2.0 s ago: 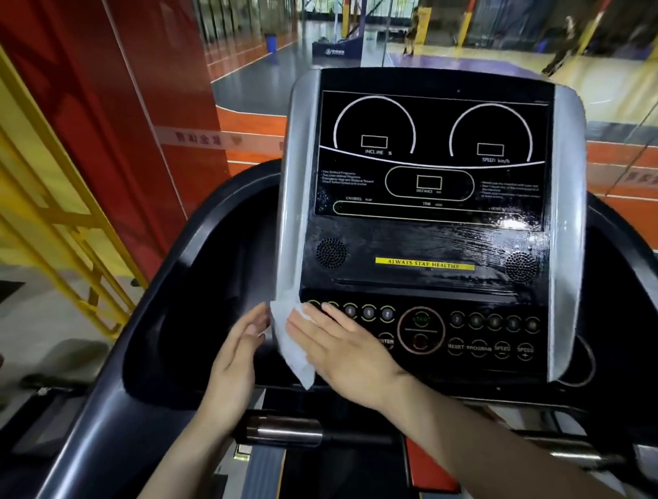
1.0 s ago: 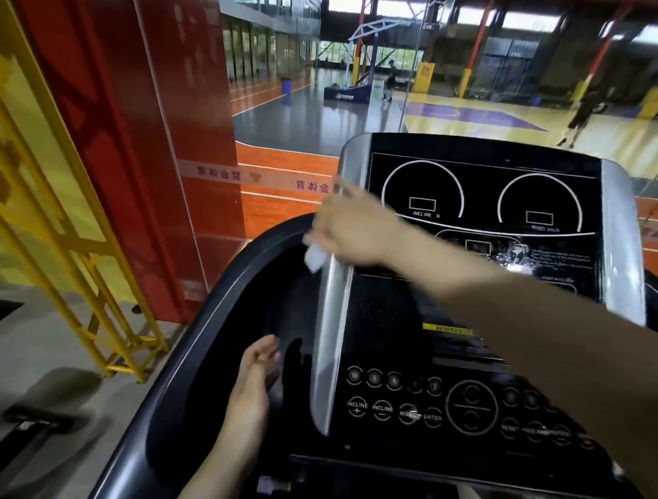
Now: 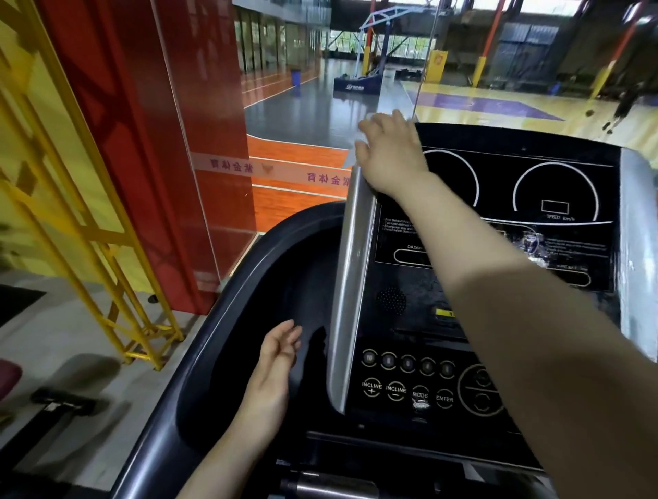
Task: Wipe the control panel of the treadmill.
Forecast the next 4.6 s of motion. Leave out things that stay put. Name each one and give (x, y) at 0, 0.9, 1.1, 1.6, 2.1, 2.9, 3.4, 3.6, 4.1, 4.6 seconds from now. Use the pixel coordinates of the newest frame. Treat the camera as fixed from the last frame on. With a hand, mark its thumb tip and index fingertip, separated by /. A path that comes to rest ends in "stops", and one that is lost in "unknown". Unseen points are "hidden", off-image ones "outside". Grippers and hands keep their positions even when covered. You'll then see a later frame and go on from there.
white cleaning wipe: (394, 104) (446, 419) (568, 397) (652, 323) (626, 203) outside (643, 408) (634, 465) outside (601, 449)
left hand: (292, 341)/(297, 322) (398, 369)/(408, 325) (439, 385)/(455, 345) (548, 350)/(550, 314) (549, 342)/(563, 308) (543, 342)/(557, 313) (531, 343)/(549, 314) (526, 352)/(548, 328) (477, 376)/(504, 347) (406, 389)/(434, 353)
right hand: (361, 144)/(363, 130) (499, 440)/(444, 403) (610, 449)/(580, 381) (643, 333)/(642, 313) (637, 225)/(655, 195) outside/(627, 202) (647, 409)/(618, 402) (637, 453)/(653, 489) (610, 448)/(591, 458) (625, 472)/(613, 458)

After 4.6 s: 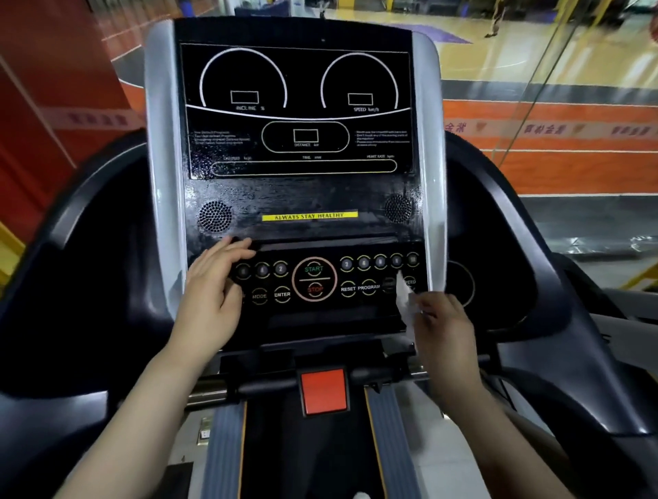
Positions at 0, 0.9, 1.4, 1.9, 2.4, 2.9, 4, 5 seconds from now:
white cleaning wipe: (405, 301) (226, 360) (174, 363) (305, 342) (457, 296) (464, 274) hidden hidden
left hand: (228, 290)/(253, 253) (144, 330)/(149, 294) (114, 349)/(123, 314) (186, 325)/(197, 287) (338, 287)/(360, 265) (411, 269)/(422, 253) (401, 223)/(395, 189) (404, 223)/(397, 187)
right hand: (421, 313)/(412, 305) (229, 335)/(223, 334) (175, 323)/(180, 329) (325, 321)/(327, 332) (471, 286)/(468, 285) (477, 278)/(470, 264) (438, 179)/(425, 163) (456, 200)/(448, 198)

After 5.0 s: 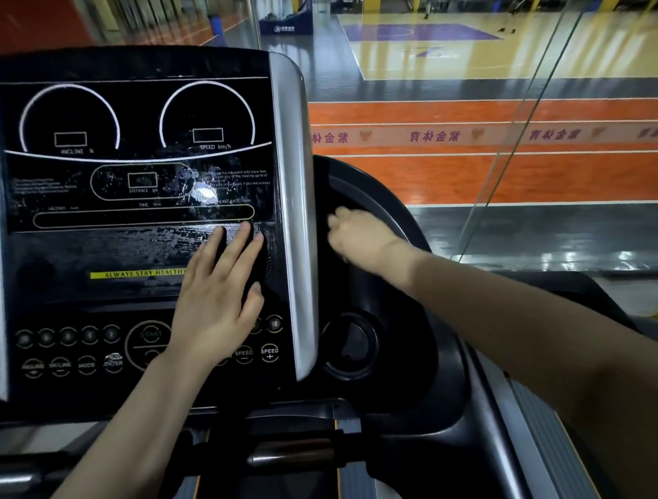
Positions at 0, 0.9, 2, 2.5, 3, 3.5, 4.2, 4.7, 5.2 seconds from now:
white cleaning wipe: hidden (347, 248) (396, 353) (377, 371) (279, 398) (285, 393) (158, 407) (216, 403) (91, 412)
left hand: (254, 282)/(256, 236) (253, 283)/(256, 237) (254, 284)/(255, 238) (252, 285)/(255, 239) (247, 288)/(257, 243) (247, 292)/(259, 246) (37, 327)/(50, 279) (25, 359)/(24, 304) outside
right hand: (359, 244)/(351, 240) (378, 252)/(371, 247) (423, 381)/(414, 370) (386, 373)/(379, 359) (296, 407)/(291, 376) (274, 410)/(305, 383) (197, 424)/(171, 398) (213, 394)/(222, 388) (48, 446)/(129, 394)

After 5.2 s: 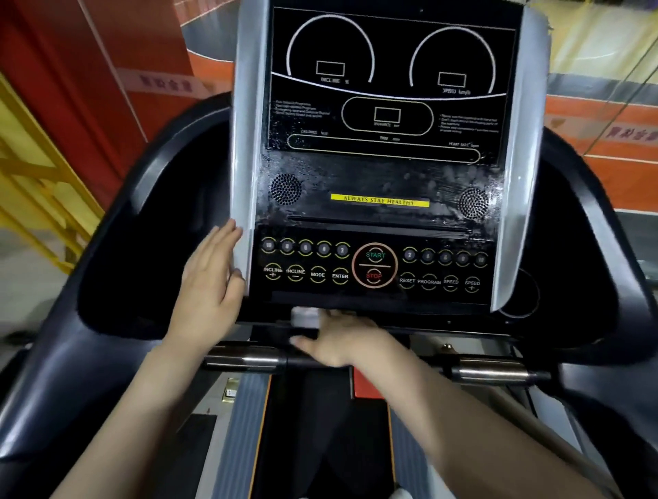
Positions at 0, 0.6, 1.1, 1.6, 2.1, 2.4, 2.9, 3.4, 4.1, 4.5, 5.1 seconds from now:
white cleaning wipe: (305, 317) (263, 318) (426, 328) (516, 338) (505, 281) (498, 280) (496, 288) (507, 299) (523, 276) (531, 264) (515, 317)
left hand: (233, 272)/(240, 230) (215, 274)/(221, 229) (347, 278)/(368, 239) (450, 258)/(465, 225) (462, 250)/(468, 219) (464, 248)/(470, 217) (465, 249)/(471, 218) (465, 249)/(471, 219) (467, 247)/(473, 221) (465, 249)/(470, 222) (471, 244)/(479, 218)
right hand: (290, 336)/(322, 309) (257, 339)/(278, 306) (451, 339)/(442, 344) (525, 323)/(526, 331) (513, 292)/(499, 281) (500, 299)/(496, 301) (511, 309)/(492, 281) (505, 307)/(509, 308) (506, 270)/(492, 276) (530, 290)/(520, 262) (531, 317)/(520, 306)

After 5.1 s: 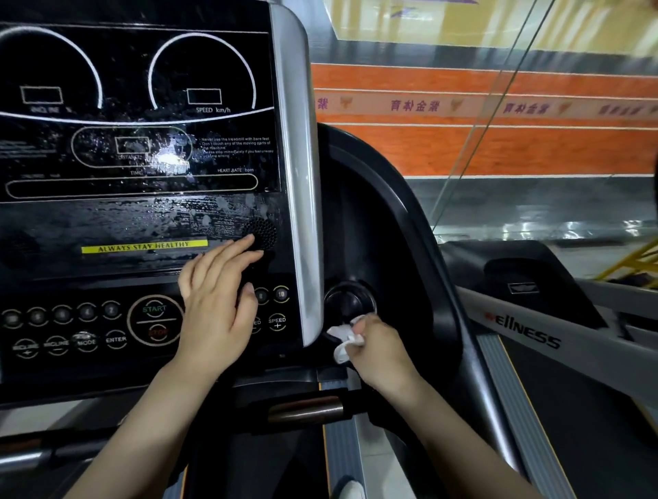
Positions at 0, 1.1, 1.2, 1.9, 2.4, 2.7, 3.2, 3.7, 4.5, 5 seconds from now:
white cleaning wipe: (345, 341) (382, 166) (395, 188) (398, 227) (470, 355) (425, 367) (350, 386) (315, 412) (278, 417) (370, 445)
left hand: (247, 286)/(260, 253) (271, 275)/(271, 228) (271, 276)/(273, 230) (319, 353)/(342, 316) (297, 377)/(324, 341) (284, 377)/(313, 339) (264, 371)/(293, 335) (236, 384)/(261, 344) (192, 423)/(224, 386) (238, 423)/(267, 392)
right hand: (359, 340)/(353, 327) (373, 214)/(384, 178) (381, 236)/(396, 200) (410, 229)/(418, 195) (455, 398)/(472, 356) (336, 387)/(348, 364) (304, 428)/(318, 379) (319, 419)/(314, 365) (282, 420)/(278, 392) (365, 402)/(371, 364)

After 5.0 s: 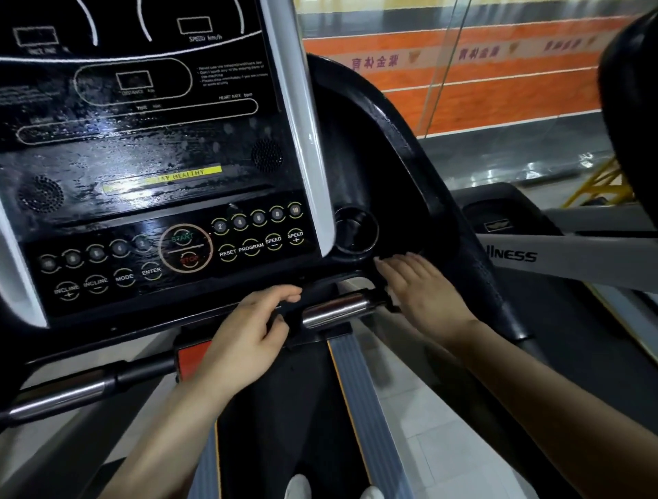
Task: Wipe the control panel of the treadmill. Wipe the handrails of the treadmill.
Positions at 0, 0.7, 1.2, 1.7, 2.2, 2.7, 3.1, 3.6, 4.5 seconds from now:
white cleaning wipe: (395, 324) (531, 326) (549, 377) hidden hidden hidden (582, 487) (449, 312) hidden
left hand: (281, 319)/(301, 289) (405, 324)/(429, 302) (491, 341)/(528, 316) (569, 381)/(592, 385) outside outside (547, 392)/(564, 392) (420, 312)/(446, 298) (379, 331)/(403, 313)
right hand: (384, 291)/(383, 264) (506, 371)/(527, 334) (553, 376)/(545, 378) (629, 467)/(601, 477) outside outside (560, 489)/(626, 475) (458, 360)/(458, 322) (516, 455)/(494, 414)

